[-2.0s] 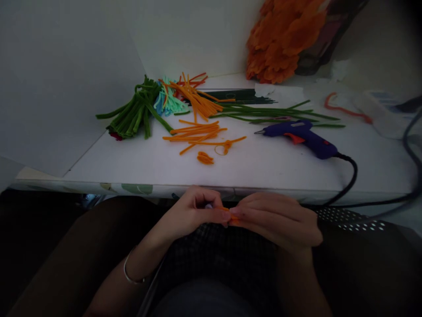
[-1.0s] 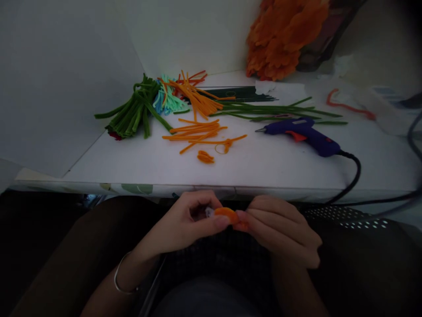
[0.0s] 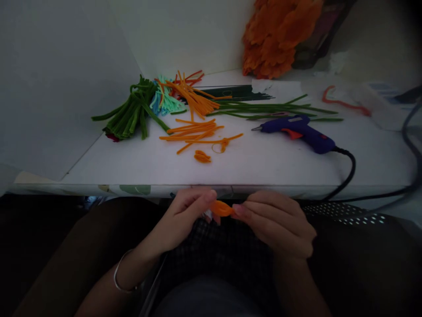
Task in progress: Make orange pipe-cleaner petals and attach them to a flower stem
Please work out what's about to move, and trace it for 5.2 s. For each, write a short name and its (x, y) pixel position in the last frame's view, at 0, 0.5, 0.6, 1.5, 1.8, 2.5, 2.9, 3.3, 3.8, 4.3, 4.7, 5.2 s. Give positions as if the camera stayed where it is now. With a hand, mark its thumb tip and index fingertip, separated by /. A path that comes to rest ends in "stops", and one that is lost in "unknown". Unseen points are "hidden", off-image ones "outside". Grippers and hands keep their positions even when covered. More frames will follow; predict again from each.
orange pipe-cleaner petal: (222, 209) (227, 204) (229, 211) (223, 187) (218, 182) (194, 157) stops
orange pipe cleaner: (215, 142) (215, 142) (215, 142) (215, 142) (215, 142) (223, 132) (201, 167) (229, 211) (232, 198) (236, 195) (239, 188) (222, 184)
left hand: (218, 196)/(220, 219) (223, 204)/(222, 211) (221, 205)/(222, 212) (219, 180)/(216, 197) (213, 178)/(212, 188) (188, 160)/(190, 155) (191, 160)/(202, 164) (223, 199)/(228, 214) (235, 204)/(233, 222) (231, 200)/(238, 220) (228, 195)/(226, 206) (219, 183)/(221, 184)

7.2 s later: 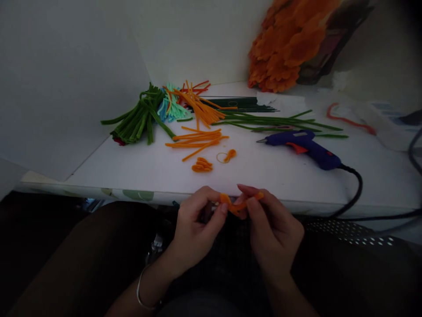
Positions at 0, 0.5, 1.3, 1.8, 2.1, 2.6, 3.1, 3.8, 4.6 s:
orange pipe cleaner: (236, 206) (231, 201) (233, 213) (231, 215) (233, 208) (235, 204) (239, 207) (235, 200) (242, 217)
left hand: (225, 203)/(229, 208) (225, 203)/(231, 210) (234, 211)/(235, 223) (232, 209)/(231, 219) (228, 208)/(230, 217) (236, 211)/(237, 213) (234, 213)/(230, 222) (231, 210)/(233, 219) (240, 223)/(244, 213)
right hand: (246, 200)/(239, 189) (238, 204)/(224, 204) (238, 210)/(238, 204) (233, 208)/(229, 209) (237, 195)/(239, 200) (237, 190)/(238, 193) (242, 187)/(242, 194) (236, 200)/(238, 202) (242, 191)/(242, 198)

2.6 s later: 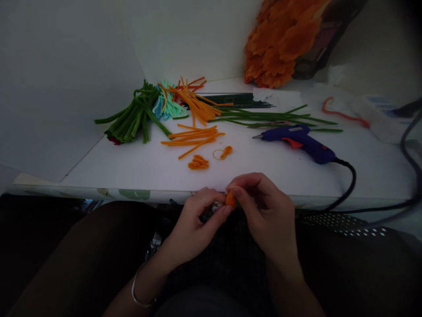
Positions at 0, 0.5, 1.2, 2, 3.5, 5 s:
orange pipe cleaner: (231, 200) (234, 203) (231, 196) (237, 213) (228, 204) (228, 209)
left hand: (232, 207)/(233, 209) (229, 209)/(226, 218) (227, 206)/(229, 215) (236, 219)/(239, 209) (228, 206)/(227, 223) (229, 200)/(224, 216)
right hand: (233, 185)/(233, 188) (237, 182)/(237, 190) (232, 196)/(234, 198) (237, 187)/(237, 194) (237, 207)/(236, 197) unknown

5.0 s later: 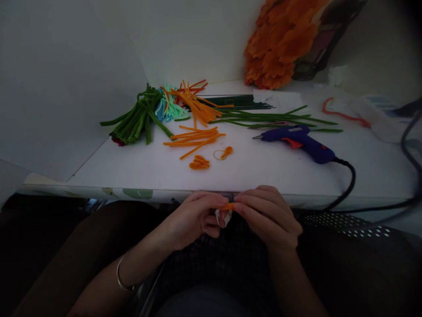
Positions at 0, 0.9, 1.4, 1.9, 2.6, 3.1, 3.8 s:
orange pipe cleaner: (228, 207) (224, 206) (221, 205) (225, 203) (224, 199) (234, 203) (229, 196)
left hand: (229, 199)/(224, 214) (226, 202)/(219, 214) (224, 202)/(214, 212) (226, 199)/(221, 211) (230, 200)/(226, 208) (236, 203)/(226, 215) (223, 192)/(224, 203)

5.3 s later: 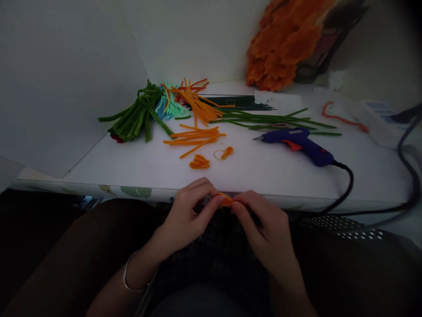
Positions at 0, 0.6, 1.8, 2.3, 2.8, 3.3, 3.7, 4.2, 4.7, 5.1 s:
orange pipe cleaner: (226, 201) (227, 207) (212, 161) stops
orange pipe cleaner: (196, 148) (196, 148) (194, 149) (202, 109) (229, 198) (234, 219) (235, 202) (241, 202) (241, 200) (243, 197)
left hand: (223, 197)/(222, 207) (227, 199)/(227, 217) (178, 157)/(179, 152) (194, 155)/(195, 160) (205, 181)/(217, 178) (223, 199)/(227, 225) (229, 202)/(229, 232) (224, 203)/(238, 218) (234, 209)/(237, 229) (236, 209)/(237, 237)
right hand: (233, 204)/(229, 209) (231, 202)/(229, 225) (219, 161)/(219, 156) (233, 172)/(229, 148) (236, 218)/(227, 206) (249, 194)/(244, 192) (229, 201)/(226, 203) (241, 194)/(241, 204) (238, 194)/(238, 204) (238, 193)/(238, 200)

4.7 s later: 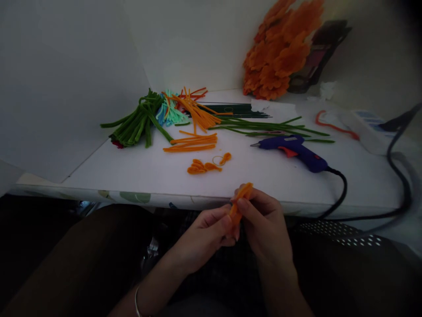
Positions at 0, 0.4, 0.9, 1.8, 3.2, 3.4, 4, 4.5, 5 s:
orange pipe cleaner: (239, 205) (240, 202) (241, 204) (226, 205) (238, 222) (241, 222) (248, 218) (227, 218) (229, 206)
left hand: (232, 214)/(235, 234) (234, 215)/(236, 243) (235, 217)/(231, 244) (224, 203)/(227, 206) (225, 208)/(231, 213) (223, 210)/(233, 211) (224, 209)/(231, 208) (222, 201)/(225, 212) (218, 206)/(228, 212)
right hand: (236, 199)/(236, 209) (236, 199)/(236, 205) (239, 196)/(238, 203) (235, 214)/(233, 208) (235, 223)/(235, 222) (234, 219)/(241, 217) (240, 216)/(244, 213) (227, 221)/(221, 218) (230, 209)/(233, 203)

